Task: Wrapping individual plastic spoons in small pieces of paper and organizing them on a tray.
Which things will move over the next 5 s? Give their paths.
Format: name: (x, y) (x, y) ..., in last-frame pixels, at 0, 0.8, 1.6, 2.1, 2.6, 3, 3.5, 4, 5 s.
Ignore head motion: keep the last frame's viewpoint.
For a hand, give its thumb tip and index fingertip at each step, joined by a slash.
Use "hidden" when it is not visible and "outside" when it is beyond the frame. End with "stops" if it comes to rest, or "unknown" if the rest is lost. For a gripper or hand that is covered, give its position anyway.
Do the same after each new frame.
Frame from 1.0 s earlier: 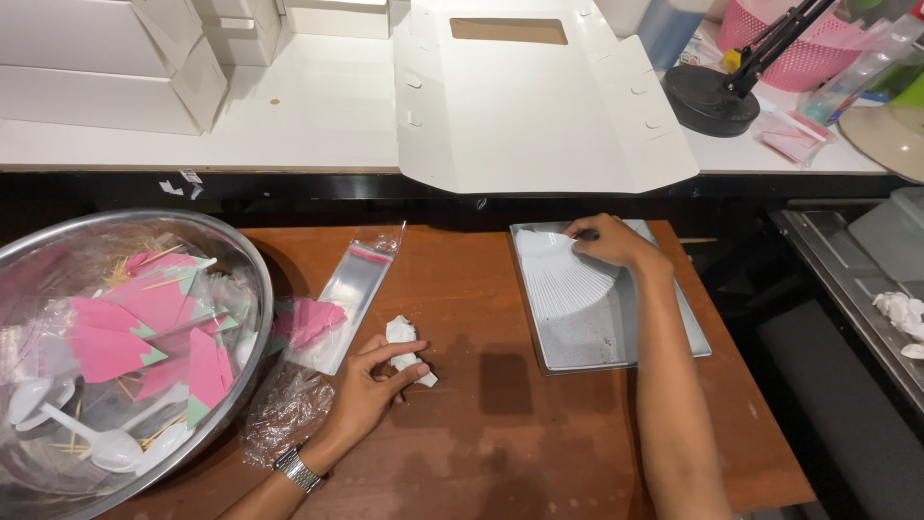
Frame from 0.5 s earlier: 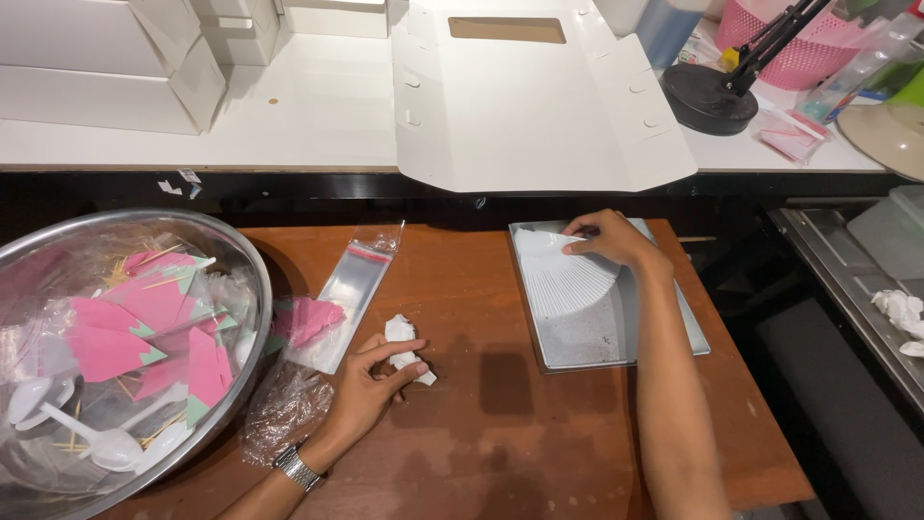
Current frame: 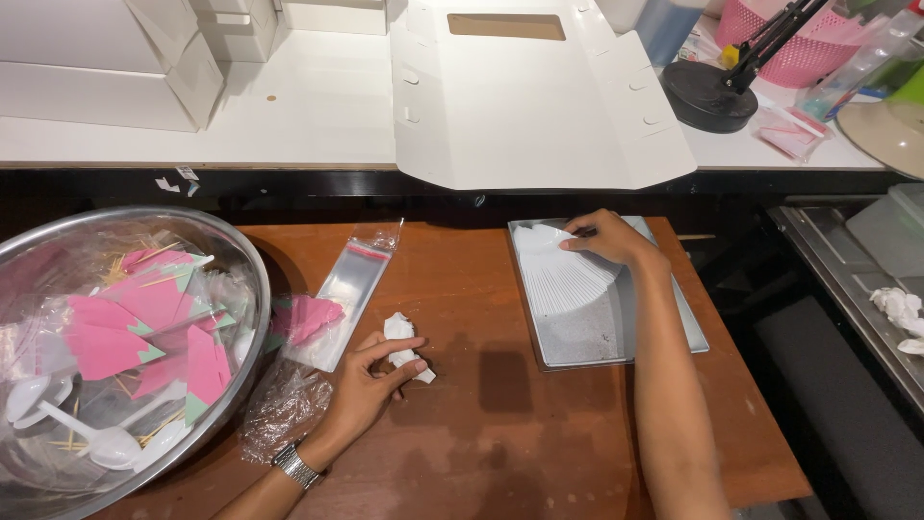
crumpled white paper: (404, 347) (405, 347) (405, 348) (405, 347) (404, 348) (404, 347) (404, 347) (405, 348) (452, 359)
left hand: (422, 364)/(425, 340) (424, 364)/(425, 342) (422, 364)/(425, 341) (423, 364)/(424, 341) (423, 364)/(426, 341) (423, 365)/(426, 341) (423, 364)/(426, 341) (423, 364)/(426, 343) (373, 390)/(383, 364)
right hand: (560, 245)/(558, 240) (548, 257)/(547, 246) (546, 254)/(546, 234) (541, 258)/(545, 235) (540, 257)/(540, 232) (540, 257)/(540, 231) (541, 228)/(539, 231) (547, 221)/(546, 225) (454, 348)/(456, 343)

